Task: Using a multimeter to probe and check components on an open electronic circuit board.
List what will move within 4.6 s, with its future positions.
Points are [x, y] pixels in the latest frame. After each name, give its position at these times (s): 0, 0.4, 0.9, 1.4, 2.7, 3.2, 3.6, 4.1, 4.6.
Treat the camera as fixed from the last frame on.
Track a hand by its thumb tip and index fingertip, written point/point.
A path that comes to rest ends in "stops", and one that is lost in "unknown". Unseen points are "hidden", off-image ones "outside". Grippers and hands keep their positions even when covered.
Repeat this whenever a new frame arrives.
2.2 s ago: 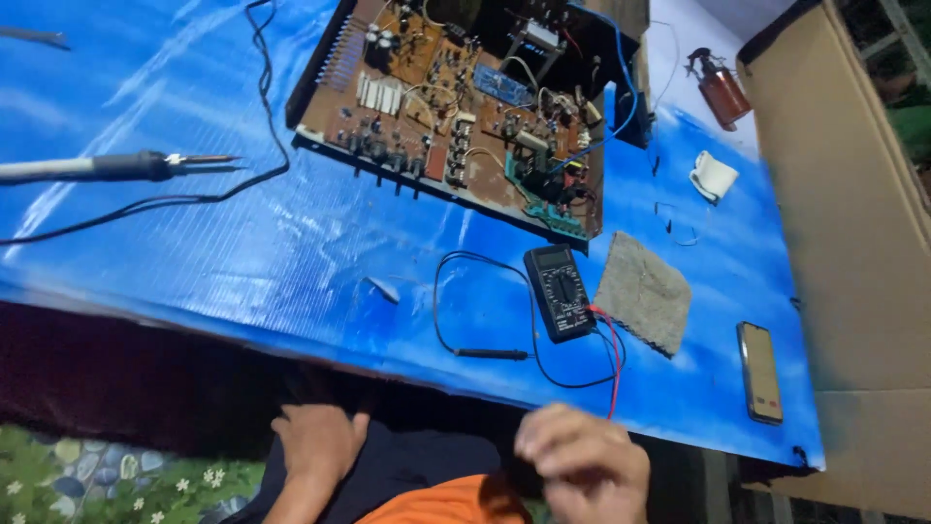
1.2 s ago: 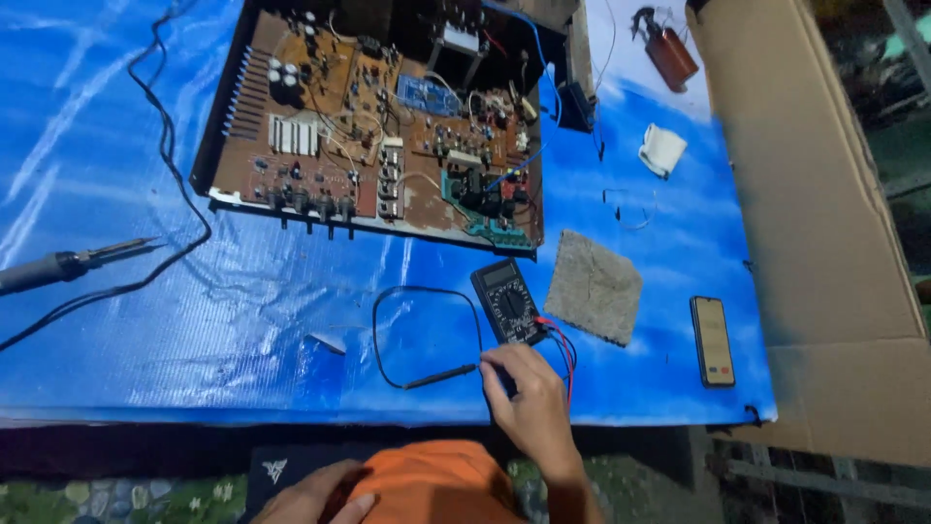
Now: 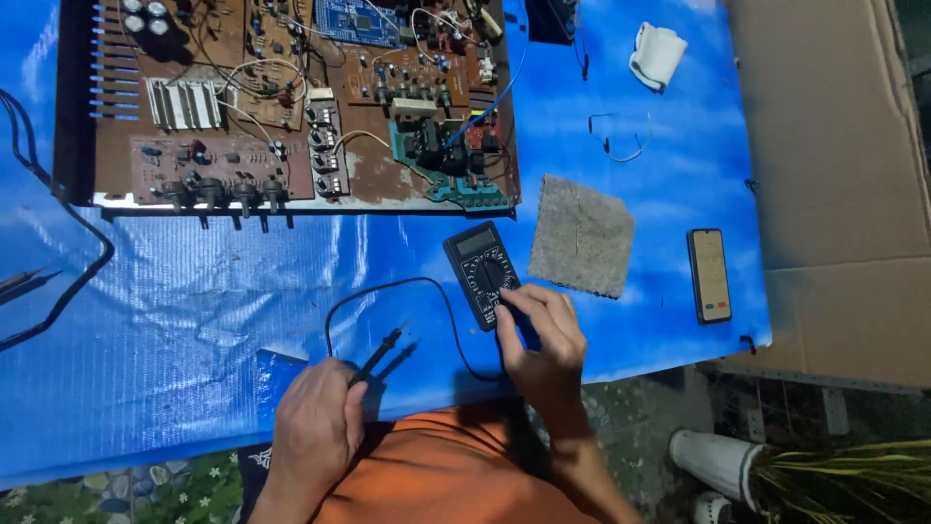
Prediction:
black digital multimeter: [484, 274] [480, 276] [480, 270] [487, 276] [487, 276] [488, 283] [486, 287] [489, 288] [443, 302]
black test probe with lead: [374, 360] [393, 348] [387, 370] [381, 368] [382, 381] [394, 387] [392, 389] [391, 378] [402, 259]
left hand: [364, 382]/[357, 386] [381, 369]/[363, 387] [365, 382]/[352, 396] [354, 393]/[343, 398] [368, 395]/[364, 410] [377, 402]/[369, 406] [374, 401]/[365, 409] [375, 395]/[366, 398] [401, 277]/[383, 284]
right hand: [501, 313]/[504, 294] [484, 287]/[493, 279] [459, 291]/[462, 272] [306, 335]/[314, 330] [628, 193]/[635, 173] [497, 298]/[507, 276] [489, 281]/[498, 293] [490, 273]/[494, 285] [435, 306]/[445, 307]

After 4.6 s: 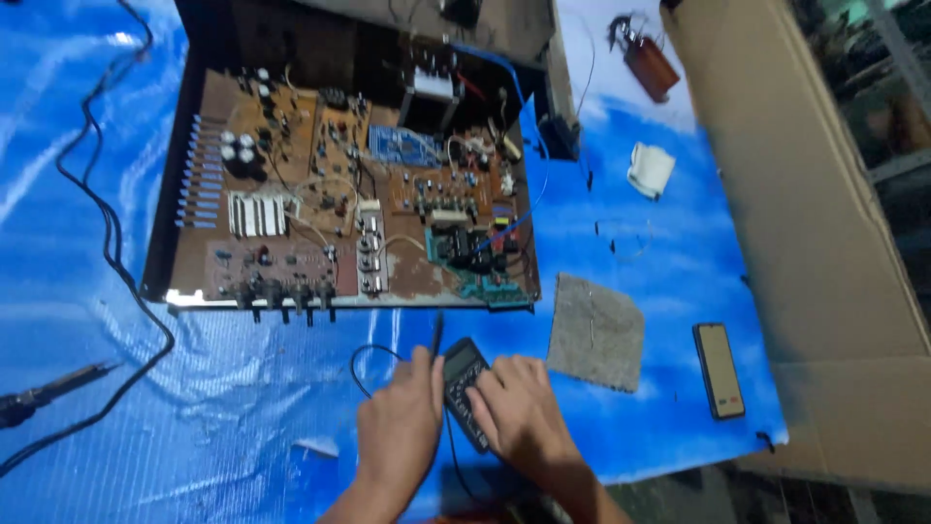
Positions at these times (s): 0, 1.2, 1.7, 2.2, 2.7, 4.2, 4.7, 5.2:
black digital multimeter: [468, 387] [491, 357] stops
black test probe with lead: [435, 346] [404, 381] [367, 401] [335, 418] [322, 432] hidden [429, 453] [387, 431]
left hand: [437, 365]/[419, 371] [399, 410]/[393, 424] [358, 438]/[370, 448] [323, 451]/[348, 479] [311, 465]/[328, 498] unknown
right hand: [469, 395]/[479, 396] [481, 391]/[515, 352] [589, 408]/[595, 391] [586, 459]/[594, 457] outside/[502, 503] outside [509, 516]/[505, 514] outside

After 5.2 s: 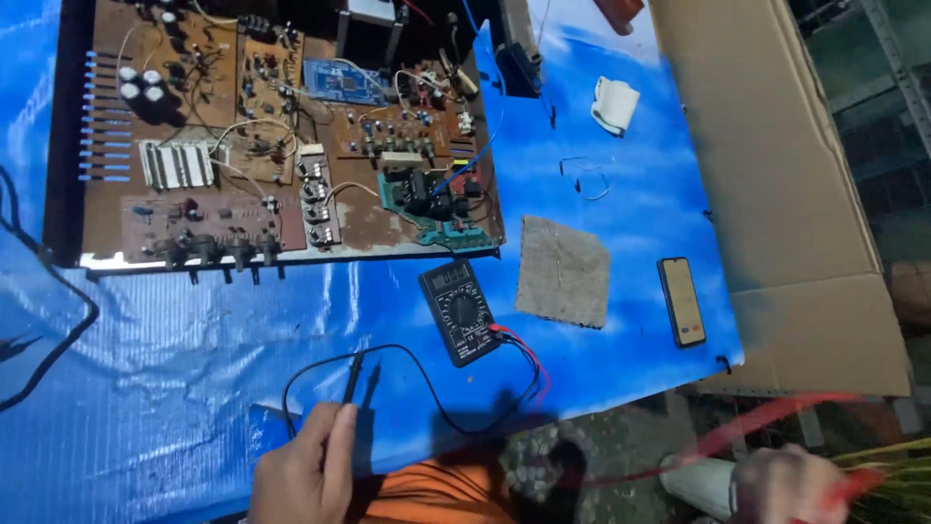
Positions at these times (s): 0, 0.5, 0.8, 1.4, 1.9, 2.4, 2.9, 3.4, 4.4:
black test probe with lead: [351, 386] [402, 420] [360, 439] [398, 405] [355, 398] [274, 439] [218, 390] [336, 257] [378, 242]
red test probe with lead: [848, 485] [479, 394] [462, 405] [463, 353] [456, 353] [514, 396] [786, 423] [591, 228] [483, 222]
left hand: [345, 422]/[352, 428] [382, 409]/[373, 447] [386, 413]/[372, 428] [325, 465]/[290, 486] [385, 433]/[369, 447] [291, 387]/[334, 417] [224, 338]/[282, 370] [355, 212]/[387, 274] [389, 198]/[401, 241]
right hand: [826, 500]/[802, 518] [455, 401]/[433, 382] [421, 422]/[413, 412] [422, 363]/[422, 363] [401, 362]/[426, 370] [529, 352]/[527, 363] [844, 443]/[826, 413] [571, 216]/[571, 216] [477, 227]/[479, 214]

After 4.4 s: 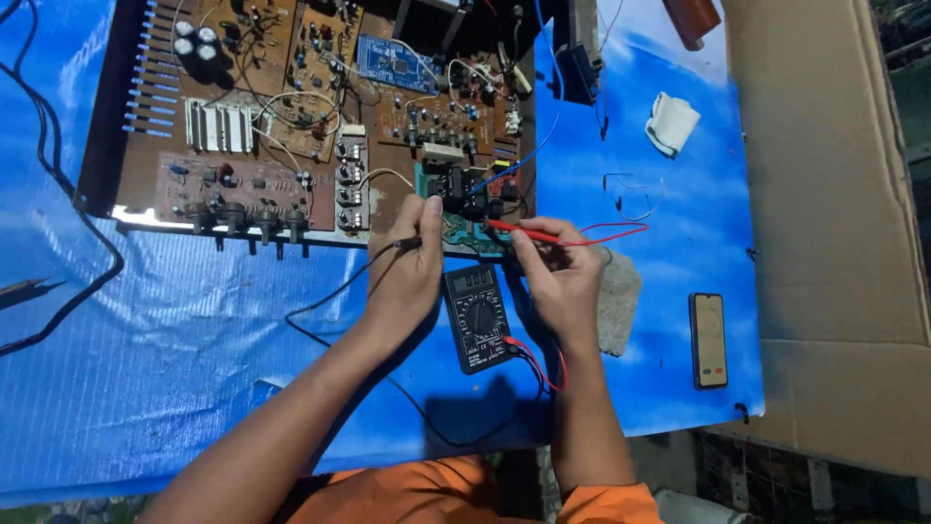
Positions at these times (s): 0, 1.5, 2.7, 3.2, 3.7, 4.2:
black test probe with lead: [416, 240] [425, 271] [420, 227] [429, 229] stops
red test probe with lead: [524, 231] [488, 255] [517, 239] [511, 235] stops
left hand: [434, 197]/[439, 241] [436, 229]/[461, 275] [441, 204]/[437, 235] [455, 209]/[447, 245] stops
right hand: [517, 236]/[521, 223] [470, 295]/[471, 288] [527, 240]/[524, 240] [518, 234]/[516, 233] stops

